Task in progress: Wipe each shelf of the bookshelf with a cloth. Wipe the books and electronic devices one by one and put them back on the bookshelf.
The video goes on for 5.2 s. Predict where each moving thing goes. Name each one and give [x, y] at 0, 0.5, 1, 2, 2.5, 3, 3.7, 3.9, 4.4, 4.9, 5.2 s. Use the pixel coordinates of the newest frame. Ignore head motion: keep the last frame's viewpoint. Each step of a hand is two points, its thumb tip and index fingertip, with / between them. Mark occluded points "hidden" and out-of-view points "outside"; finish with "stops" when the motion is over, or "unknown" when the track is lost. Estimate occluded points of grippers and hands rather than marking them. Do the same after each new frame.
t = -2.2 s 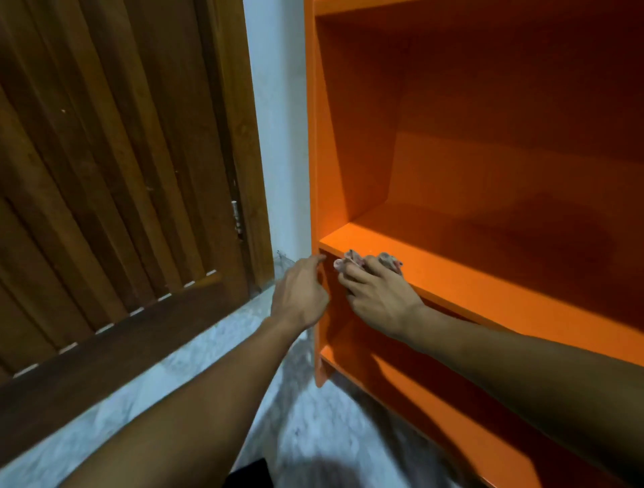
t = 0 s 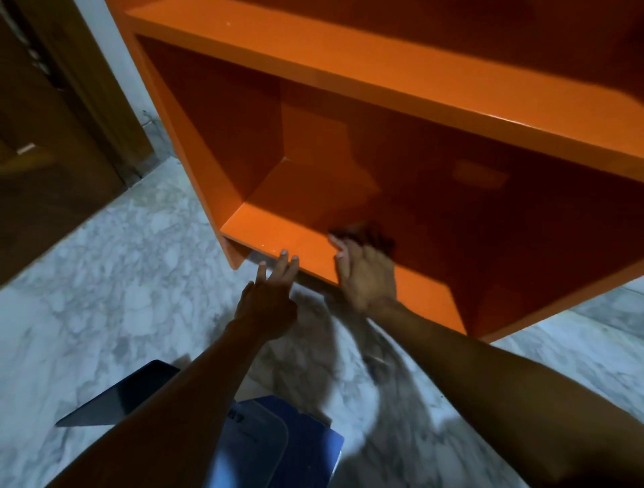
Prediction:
white checkered cloth: [362, 239] [315, 225] [270, 211] [242, 219] [248, 284] [221, 332] [257, 391] [271, 387] [331, 306] [290, 471] [308, 470]
blue math textbook: [270, 451] [270, 451] [270, 451] [270, 451] [270, 451] [270, 451] [273, 442] [270, 440] [230, 368] [187, 321] [216, 317]

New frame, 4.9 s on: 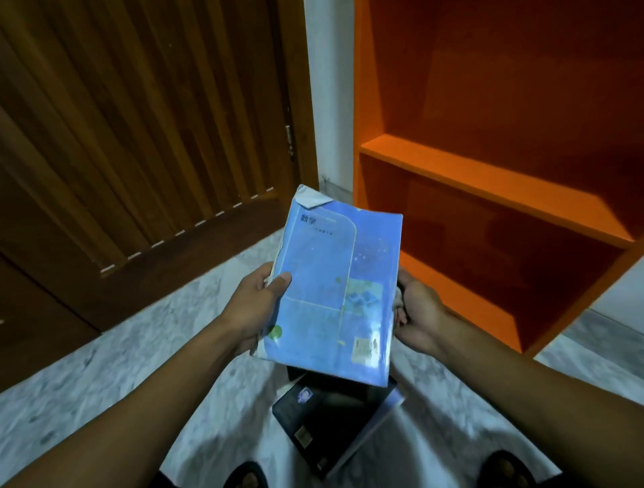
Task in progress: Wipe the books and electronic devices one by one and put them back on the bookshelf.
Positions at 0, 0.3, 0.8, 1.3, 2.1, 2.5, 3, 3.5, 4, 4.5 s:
white checkered cloth: [399, 302] [404, 307] [417, 288] [421, 268] [341, 287] [384, 258] [321, 262] [334, 333] [381, 331] [323, 314]
blue math textbook: [334, 287] [349, 289] [354, 281] [340, 285] [326, 272] [320, 268] [354, 292] [275, 237] [319, 267] [287, 287]
left hand: [286, 272]/[297, 270] [310, 273]/[312, 258] [316, 275]/[321, 258] [297, 263]/[306, 245] [279, 250]/[296, 244] [268, 242]/[283, 237] [310, 271]/[327, 264] [229, 238]/[238, 228] [271, 253]/[278, 247] [303, 281]/[292, 273]
right hand: [392, 269]/[376, 280] [393, 260]/[381, 255] [396, 238]/[366, 245] [419, 242]/[411, 252] [351, 304]/[345, 291] [395, 259]/[382, 243] [332, 289]/[314, 261] [352, 326]/[329, 321] [363, 272]/[364, 254] [320, 326]/[310, 302]

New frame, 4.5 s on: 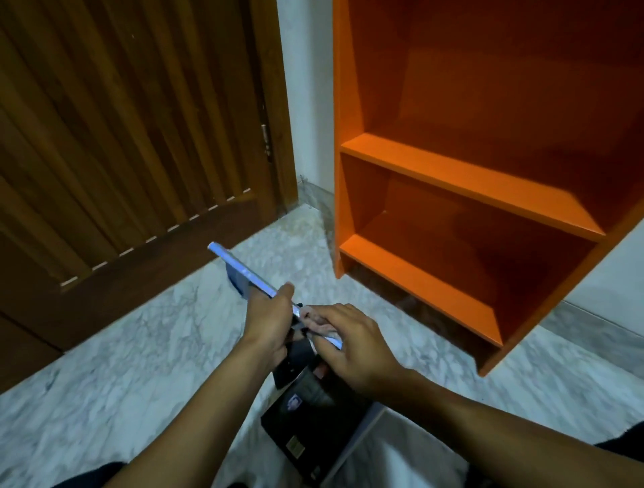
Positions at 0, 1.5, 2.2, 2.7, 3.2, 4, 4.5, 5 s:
white checkered cloth: [315, 321] [366, 256] [288, 327] [352, 325] [368, 289] [420, 148] [434, 142] [439, 148]
blue math textbook: [270, 292] [302, 306] [268, 282] [272, 268] [316, 254] [372, 61] [394, 56] [400, 56]
left hand: [291, 287]/[278, 279] [272, 268]/[291, 266] [237, 264]/[274, 264] [234, 241]/[255, 234] [262, 231]/[278, 223] [336, 113]/[337, 94] [374, 97]/[376, 93] [374, 96]/[367, 89]
right hand: [312, 334]/[301, 308] [390, 222]/[369, 231] [293, 366]/[274, 337] [339, 299]/[341, 278] [361, 261]/[364, 249] [426, 114]/[429, 105] [437, 112]/[440, 105] [445, 119]/[447, 112]

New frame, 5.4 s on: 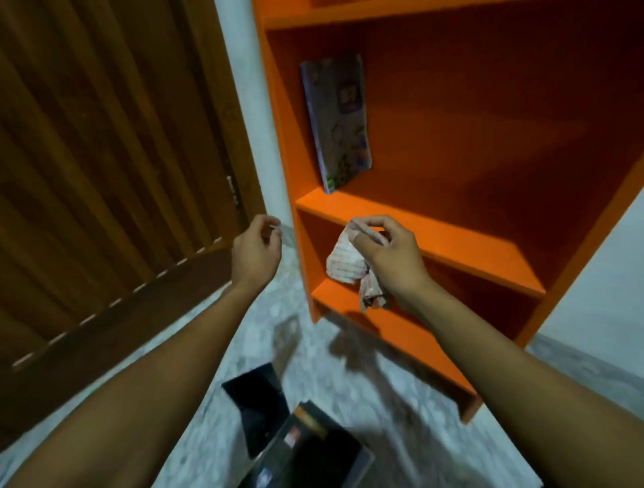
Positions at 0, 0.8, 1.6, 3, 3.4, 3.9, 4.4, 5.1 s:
white checkered cloth: [352, 262] [321, 328] [329, 332] [282, 402] [344, 301] [273, 324] [279, 406] [336, 315]
black Cyber Law book: [307, 455] [307, 455] outside [211, 365] [231, 403] [245, 378] [176, 361] [232, 401]
left hand: [276, 228]/[277, 221] [292, 474]/[271, 439] [294, 419]/[278, 424] [203, 309]/[209, 307] [234, 317]/[236, 327] [253, 319]/[249, 318] [179, 308]/[187, 308] [233, 321]/[222, 311]
right hand: [351, 232]/[353, 226] [310, 302]/[312, 295] [319, 307]/[324, 297] [300, 403]/[274, 401] [355, 269]/[340, 272] [264, 362]/[254, 324] [287, 375]/[279, 390] [302, 327]/[313, 304]

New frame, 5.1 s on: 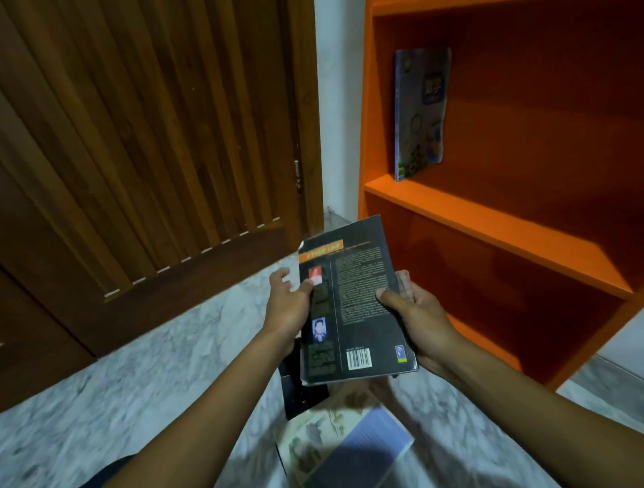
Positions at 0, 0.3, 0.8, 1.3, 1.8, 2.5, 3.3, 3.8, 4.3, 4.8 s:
white checkered cloth: [404, 285] [362, 306] [379, 302] [388, 255] [335, 348] [355, 272] [374, 353] [391, 323] [418, 252] [447, 207]
black Cyber Law book: [352, 302] [350, 314] [331, 314] [361, 336] [294, 289] [360, 350] [295, 285] [344, 289] [371, 200] [412, 121]
left hand: [309, 275]/[297, 267] [348, 277]/[342, 274] [301, 266]/[304, 257] [331, 269]/[340, 261] [249, 250]/[263, 250] [328, 273]/[349, 279] [244, 242]/[262, 237] [309, 262]/[316, 244] [342, 239]/[349, 217] [400, 150]/[399, 139]
right hand: [375, 287]/[379, 275] [351, 321]/[347, 299] [394, 275]/[384, 269] [387, 281]/[379, 248] [356, 359]/[334, 340] [350, 302]/[346, 268] [359, 307]/[358, 319] [378, 286]/[375, 272] [414, 213]/[432, 194] [452, 168]/[456, 170]

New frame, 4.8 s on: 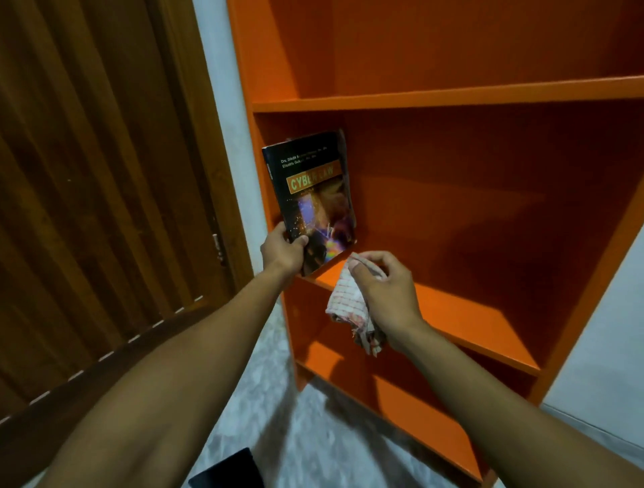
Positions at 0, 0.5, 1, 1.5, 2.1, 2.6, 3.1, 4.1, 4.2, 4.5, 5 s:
white checkered cloth: [352, 302] [355, 292] [361, 297] [341, 381] [333, 451] [325, 458] [344, 441] [291, 391] [273, 428] outside [301, 343]
black Cyber Law book: [314, 201] [332, 197] [331, 193] [328, 214] stops
left hand: [303, 234]/[301, 223] [319, 229]/[306, 229] [321, 233]/[309, 234] [286, 328]/[281, 325] outside outside outside [192, 432]/[206, 429] [180, 428]/[192, 426] [149, 426]/[162, 424] [220, 431]/[233, 446]
right hand: [350, 260]/[354, 261] [354, 257]/[356, 256] [358, 261]/[361, 261] [331, 347]/[334, 338] [311, 431]/[319, 405] [304, 440]/[310, 412] [337, 421]/[337, 404] [314, 417]/[281, 378] [302, 448]/[260, 412] outside [286, 358]/[286, 328]

